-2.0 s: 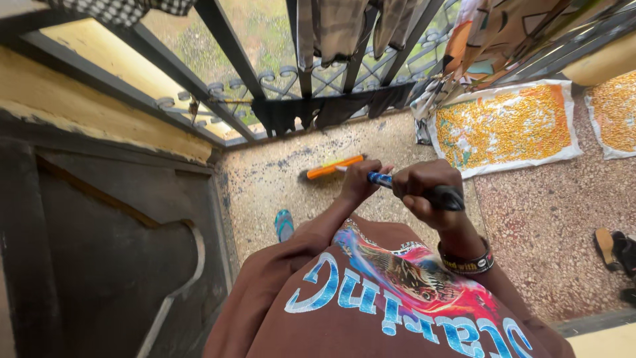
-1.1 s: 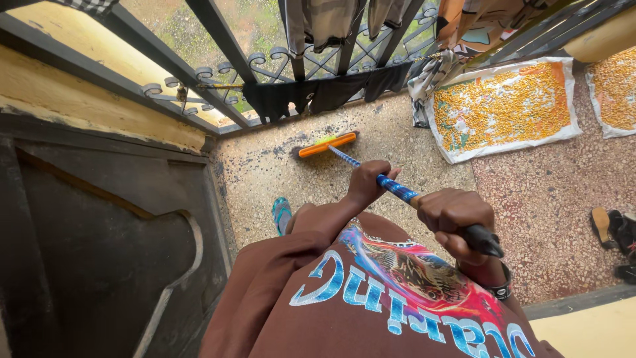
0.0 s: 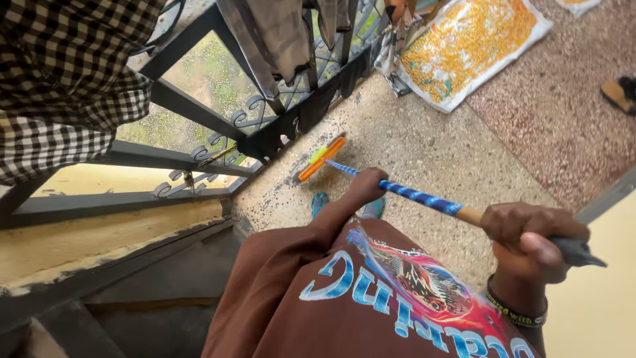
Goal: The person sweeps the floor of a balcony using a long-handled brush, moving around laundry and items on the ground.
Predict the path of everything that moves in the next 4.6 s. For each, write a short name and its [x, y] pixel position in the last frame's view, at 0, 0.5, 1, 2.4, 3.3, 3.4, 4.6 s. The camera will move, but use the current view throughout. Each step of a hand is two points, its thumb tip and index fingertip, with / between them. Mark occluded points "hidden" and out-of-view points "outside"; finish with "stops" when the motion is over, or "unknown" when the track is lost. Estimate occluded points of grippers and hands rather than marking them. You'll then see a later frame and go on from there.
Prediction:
orange broom with blue striped handle: [390, 186] [362, 178] [426, 190] [542, 236] [601, 274] [600, 268] [548, 222]
left hand: [387, 184]/[381, 185] [358, 173]/[355, 175] [405, 190]/[405, 188] [495, 243]/[488, 235] [536, 265]/[527, 260] [539, 257]/[525, 252] [500, 215]/[498, 211]
right hand: [523, 238]/[531, 247] [457, 231]/[459, 238] [561, 237]/[555, 245] outside outside outside outside

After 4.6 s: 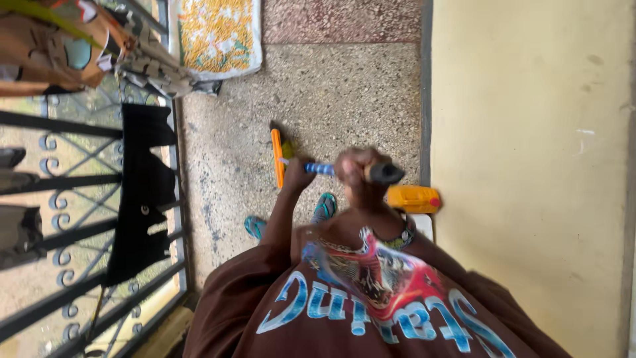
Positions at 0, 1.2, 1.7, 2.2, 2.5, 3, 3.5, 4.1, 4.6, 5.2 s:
orange broom with blue striped handle: [315, 168] [299, 167] [299, 168] [232, 183] [295, 166] [269, 130] [289, 122] [306, 150] [383, 158] [426, 83]
left hand: [317, 168]/[315, 164] [310, 166]/[302, 171] [314, 168]/[310, 169] [255, 180]/[249, 182] [317, 167]/[306, 164] [278, 128]/[273, 128] [294, 127]/[289, 129] [313, 153]/[305, 149] [379, 164]/[377, 157] [413, 91]/[413, 86]
right hand: [355, 165]/[360, 168] [366, 128]/[373, 138] [369, 140]/[373, 158] [288, 152]/[294, 161] [396, 135]/[397, 154] [336, 96]/[342, 102] [353, 67]/[359, 78] [389, 128]/[388, 142] [482, 190]/[488, 196] [472, 92]/[478, 96]

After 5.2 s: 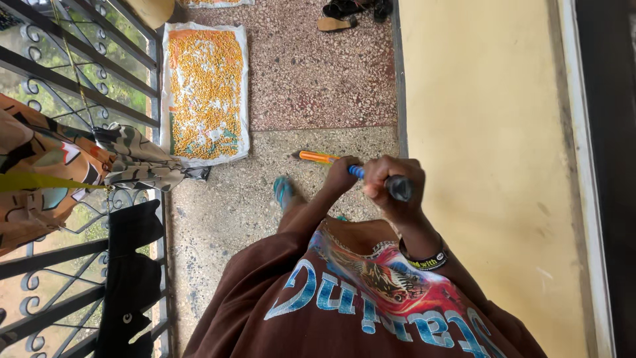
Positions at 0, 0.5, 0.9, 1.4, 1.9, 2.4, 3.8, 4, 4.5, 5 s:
orange broom with blue striped handle: [357, 171] [342, 125] [281, 68] [322, 109] [282, 115] [322, 173] [298, 154] [313, 181] [347, 145] [371, 228]
left hand: [359, 173]/[359, 169] [356, 127]/[352, 126] [293, 77]/[290, 63] [340, 114]/[332, 122] [295, 112]/[290, 110] [340, 165]/[325, 175] [310, 154]/[305, 151] [327, 179]/[318, 181] [355, 152]/[354, 144] [380, 227]/[363, 225]
right hand: [365, 193]/[379, 192] [340, 113]/[360, 124] [280, 104]/[293, 102] [325, 106]/[346, 109] [277, 151]/[292, 147] [334, 209]/[353, 209] [289, 197]/[305, 194] [315, 209]/[334, 208] [325, 186]/[342, 189] [378, 258]/[388, 256]

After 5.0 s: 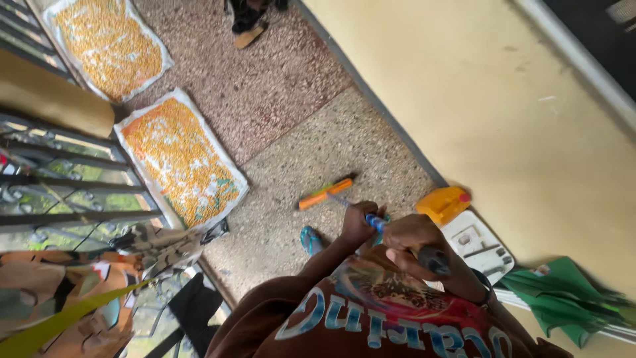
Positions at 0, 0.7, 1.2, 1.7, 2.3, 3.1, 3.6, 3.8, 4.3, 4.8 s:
orange broom with blue striped handle: [375, 222] [342, 130] [379, 170] [333, 117] [308, 125] [283, 128] [347, 175] [378, 218] [383, 245] [385, 270]
left hand: [385, 209]/[370, 217] [346, 128]/[343, 116] [395, 170]/[377, 177] [346, 107]/[335, 112] [329, 116]/[314, 127] [298, 118]/[294, 117] [360, 170]/[344, 171] [391, 206]/[374, 207] [387, 238]/[377, 229] [400, 256]/[382, 252]
right hand: [389, 255]/[397, 247] [344, 161]/[355, 157] [371, 188]/[391, 189] [334, 146]/[348, 145] [299, 146]/[316, 150] [265, 168]/[279, 171] [336, 197]/[354, 208] [380, 255]/[390, 256] [381, 286]/[389, 304] [366, 316]/[380, 335]

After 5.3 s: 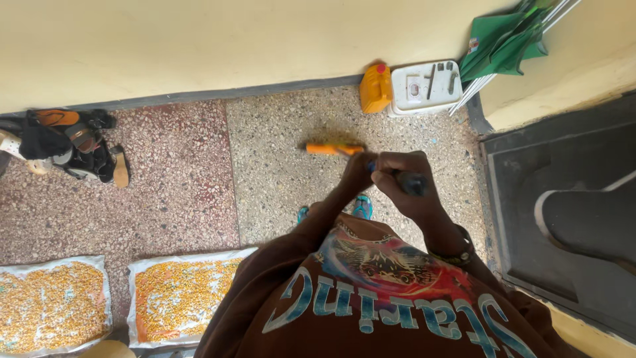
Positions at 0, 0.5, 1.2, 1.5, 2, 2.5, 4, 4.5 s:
orange broom with blue striped handle: [372, 166] [338, 143] [304, 120] [276, 113] [311, 125] [295, 153] [424, 263] [371, 194]
left hand: [383, 167]/[377, 168] [353, 133]/[340, 143] [314, 107]/[311, 121] [285, 102]/[278, 115] [326, 122]/[318, 133] [304, 148]/[295, 150] [428, 240]/[414, 248] [379, 184]/[371, 183]
right hand: [374, 173]/[384, 179] [334, 164]/[350, 169] [304, 135]/[323, 134] [275, 131]/[288, 125] [313, 132]/[324, 128] [308, 180]/[323, 173] [472, 314]/[496, 310] [383, 243]/[396, 243]

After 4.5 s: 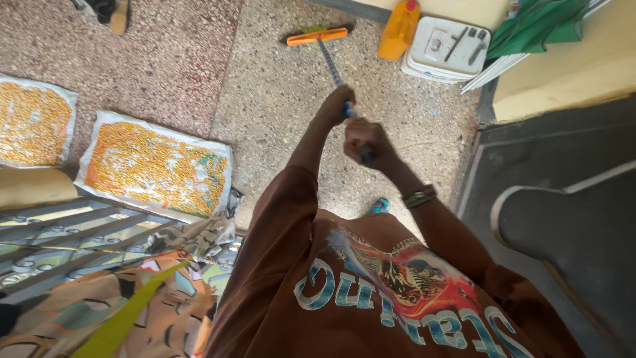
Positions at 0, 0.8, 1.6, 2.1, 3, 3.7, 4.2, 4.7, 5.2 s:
orange broom with blue striped handle: [349, 108] [384, 107] [423, 144] [337, 90] [454, 111] [579, 147] [534, 110] [509, 124] [388, 28]
left hand: [361, 110]/[353, 106] [393, 108]/[376, 111] [432, 147]/[414, 153] [345, 96]/[336, 89] [452, 116]/[444, 115] [562, 153]/[534, 157] [517, 120]/[507, 119] [497, 141]/[476, 146] [402, 64]/[391, 59]
right hand: [347, 148]/[359, 147] [387, 135]/[408, 138] [451, 152]/[465, 170] [340, 122]/[352, 124] [465, 137]/[475, 149] outside [580, 127]/[585, 141] [595, 107]/[607, 126] outside

